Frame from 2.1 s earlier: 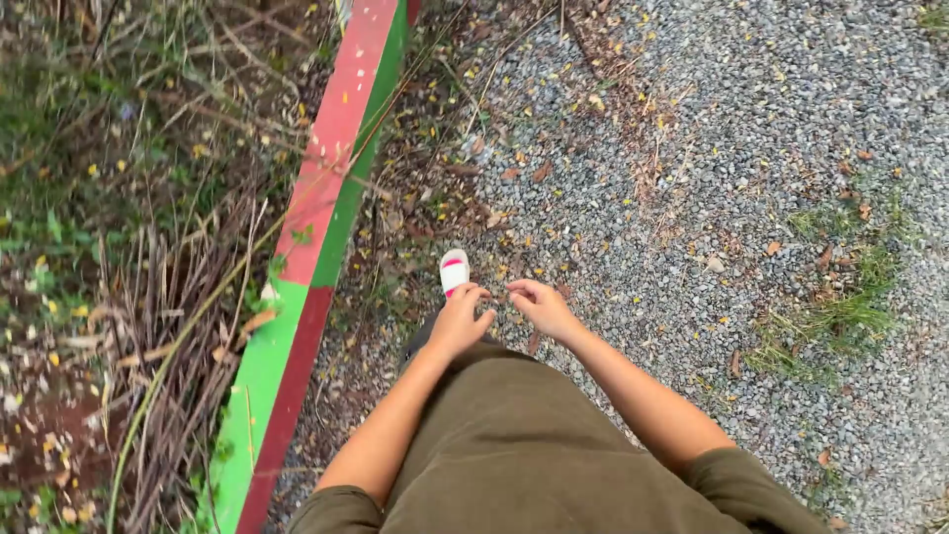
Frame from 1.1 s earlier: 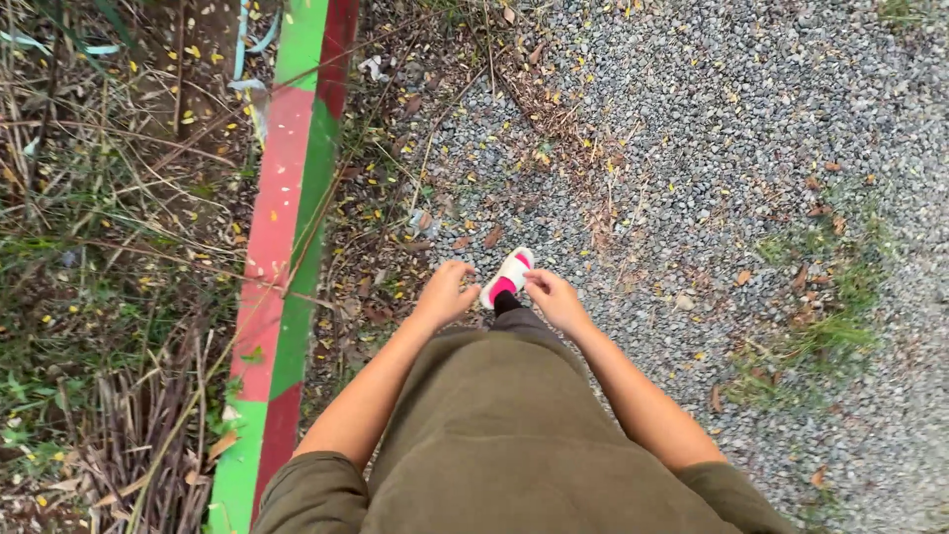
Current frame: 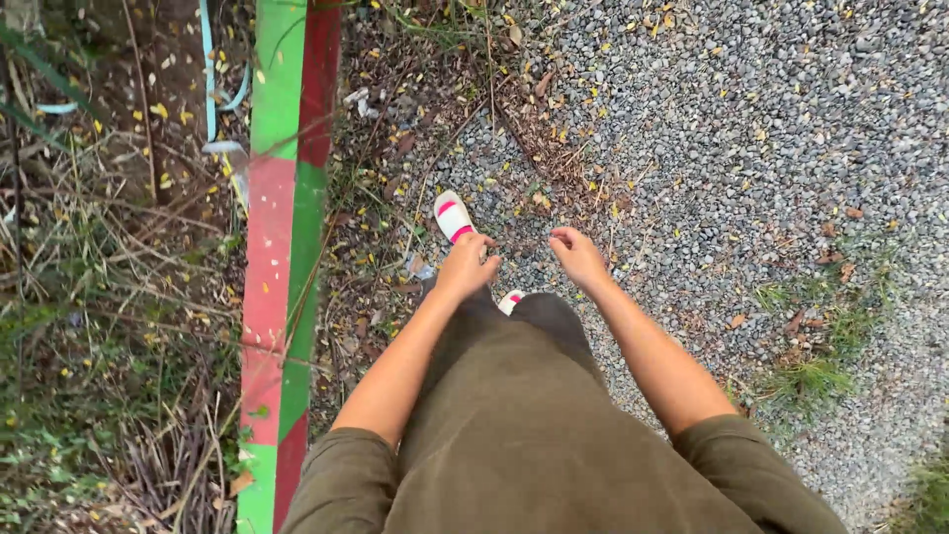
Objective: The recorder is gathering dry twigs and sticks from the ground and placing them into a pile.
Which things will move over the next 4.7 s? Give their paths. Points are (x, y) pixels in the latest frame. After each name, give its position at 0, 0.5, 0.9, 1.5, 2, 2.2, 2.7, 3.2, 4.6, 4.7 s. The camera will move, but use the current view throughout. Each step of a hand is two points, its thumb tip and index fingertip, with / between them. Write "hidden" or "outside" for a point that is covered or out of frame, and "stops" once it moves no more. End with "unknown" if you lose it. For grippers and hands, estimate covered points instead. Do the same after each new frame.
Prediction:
bundle of dry brown sticks: (492, 101) (492, 101) (492, 101) (492, 109) (486, 112) (479, 112) (475, 92) (500, 107) (512, 10) (498, 18)
left hand: (498, 260)/(491, 245) (475, 219)/(466, 212) (467, 191)/(461, 189) (446, 166)/(439, 158) (456, 169)/(451, 168) (459, 169)/(453, 167) (453, 178)/(454, 181) (454, 214)/(453, 209) (504, 15)/(515, 35) (485, 2)/(503, 38)
right hand: (551, 241)/(553, 232) (519, 175)/(525, 169) (501, 142)/(514, 136) (487, 125)/(500, 116) (479, 116)/(487, 116) (471, 115)/(473, 114) (467, 104)/(464, 105) (499, 136)/(496, 141) (464, 182)/(468, 174) (463, 189)/(467, 180)

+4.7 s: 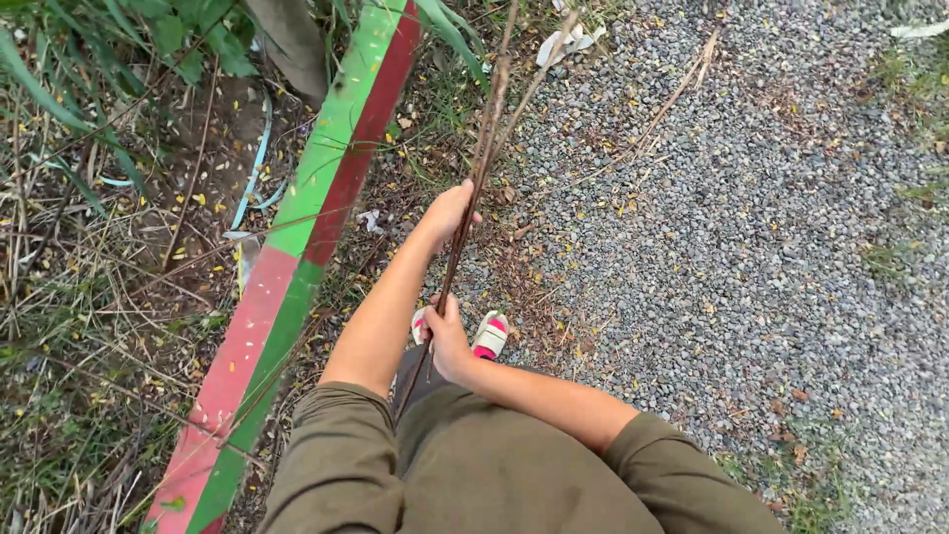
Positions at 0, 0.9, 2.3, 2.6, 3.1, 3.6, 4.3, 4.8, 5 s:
bundle of dry brown sticks: (474, 193) (534, 216) (521, 228) (521, 219) (410, 292) (332, 347) (304, 511) outside outside
left hand: (467, 182)/(477, 206) (459, 322)/(465, 297) (366, 404)/(380, 389) (329, 417)/(333, 405) (382, 347)/(387, 338) (314, 406)/(326, 392) outside/(303, 526) outside outside
right hand: (426, 309)/(431, 302) (536, 221)/(520, 235) (514, 235)/(519, 228) (508, 238)/(510, 234) (387, 348)/(388, 339) (320, 403)/(321, 387) outside/(301, 528) outside outside

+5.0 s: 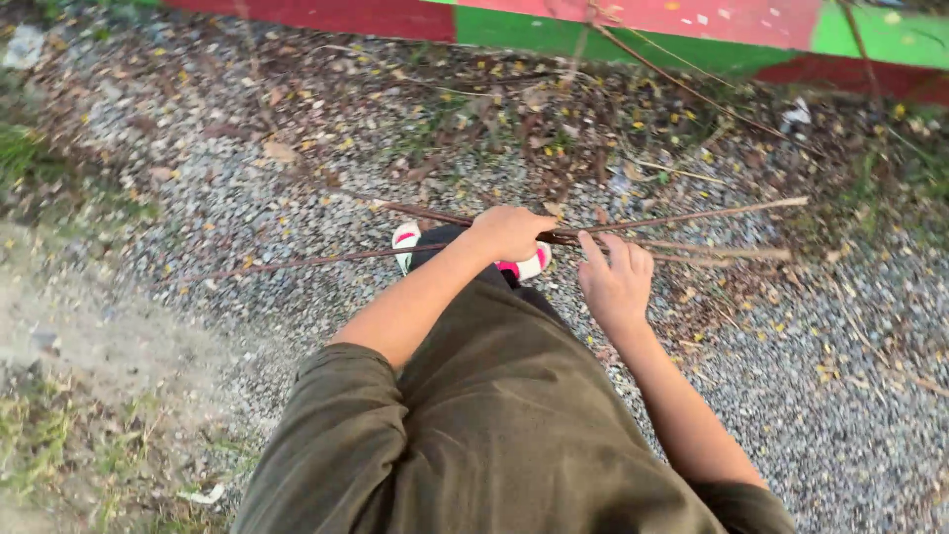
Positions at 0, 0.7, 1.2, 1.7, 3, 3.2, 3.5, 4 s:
bundle of dry brown sticks: (549, 234) (357, 240) (309, 185) (353, 70) outside outside outside outside
left hand: (529, 245)/(547, 233) (266, 260)/(280, 249) (257, 189)/(267, 181) (219, 51)/(208, 12) outside outside outside outside
right hand: (585, 264)/(583, 233) (339, 255)/(329, 234) (303, 187)/(288, 165) (284, 43)/(273, 27) outside outside outside outside

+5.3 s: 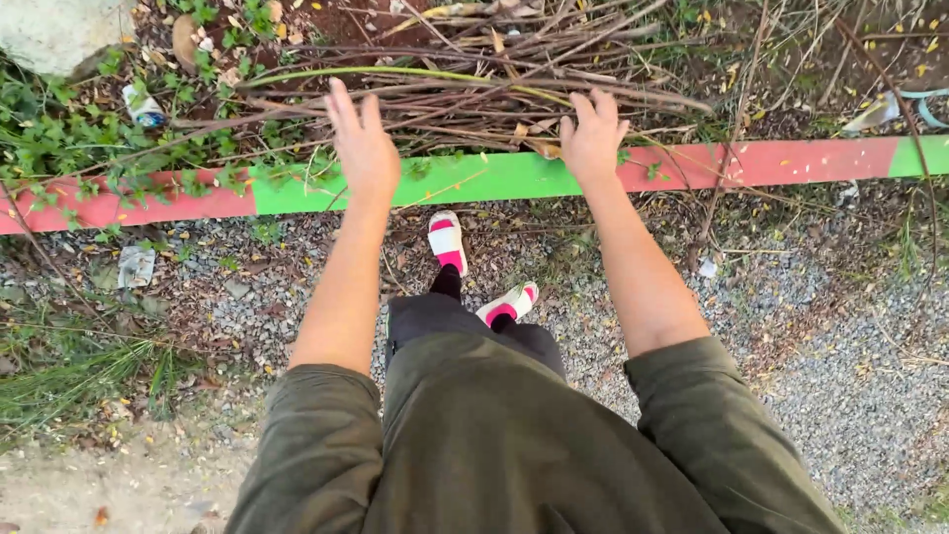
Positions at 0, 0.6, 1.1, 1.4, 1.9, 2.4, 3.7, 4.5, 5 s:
left hand: (373, 134)/(370, 97) (482, 323)/(480, 298) (548, 409)/(542, 391) (533, 445)/(523, 426) (488, 503)/(474, 485) outside outside outside (71, 532)/(70, 521)
right hand: (564, 124)/(575, 96) (518, 307)/(514, 293) (559, 392)/(552, 377) (549, 423)/(540, 409) (489, 484)/(479, 472) outside (303, 533)/(293, 523) (156, 513)/(149, 504) (33, 492)/(27, 479)

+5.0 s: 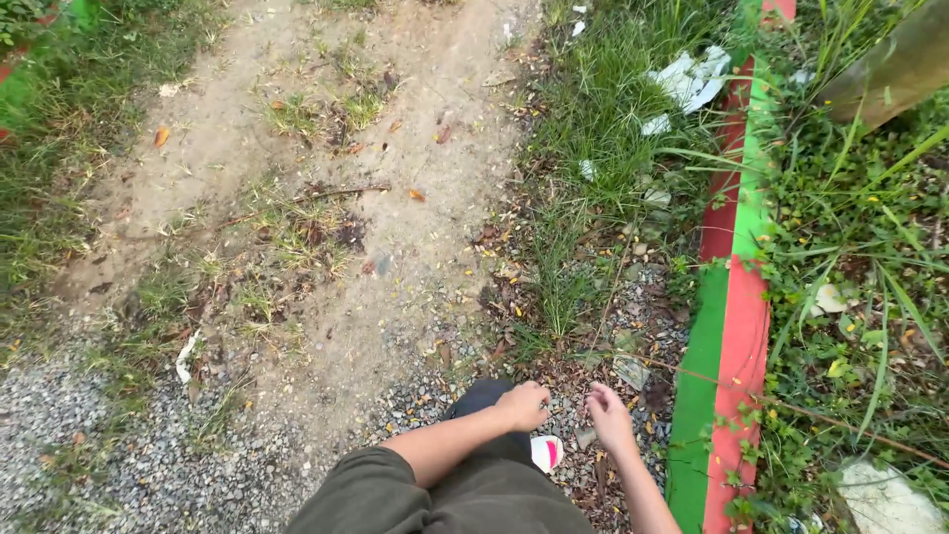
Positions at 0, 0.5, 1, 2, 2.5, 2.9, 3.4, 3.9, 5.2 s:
long thin brown stick: (611, 297) (611, 297) (611, 297) (599, 327) (616, 312) (630, 329) (577, 312) (432, 261) outside
long curved reddish-brown stick: (771, 400) (771, 400) (771, 400) (771, 400) (771, 400) (682, 389) (671, 404) (550, 368) outside
left hand: (545, 413)/(547, 403) (576, 387)/(576, 384) (558, 345)/(552, 345) (592, 355)/(589, 334) (602, 345)/(607, 331) (605, 367)/(616, 351) (563, 339)/(572, 333) (403, 274)/(414, 268) (249, 502)/(276, 494)
right hand: (589, 398)/(594, 384) (614, 415)/(618, 407) (588, 379)/(595, 376) (615, 377)/(621, 381) (630, 353)/(644, 364) (672, 371)/(670, 376) (663, 397)/(666, 392) (520, 358)/(523, 357) outside

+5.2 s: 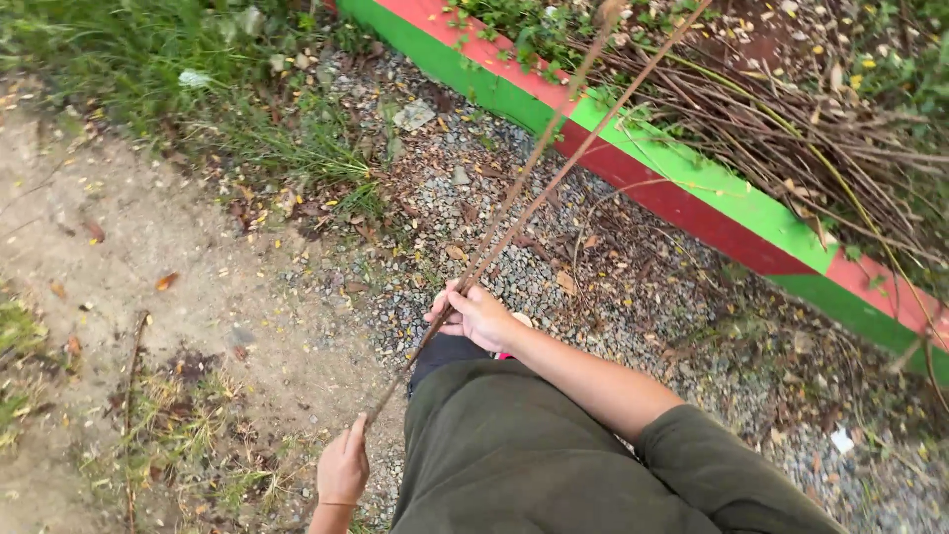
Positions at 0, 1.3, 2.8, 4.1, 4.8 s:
long thin brown stick: (482, 252) (586, 292) (706, 115) (750, 143) (750, 143)
long curved reddish-brown stick: (504, 245) (631, 300) (727, 115) (760, 152) (760, 152)
left hand: (361, 437)/(361, 410) (609, 290)/(606, 283) (725, 49)/(720, 49) (713, 145)/(711, 135) (608, 198)/(604, 190)
right hand: (451, 290)/(446, 296) (749, 309)/(741, 299) (816, 97)/(807, 112) (746, 128)/(733, 128) (643, 199)/(632, 195)

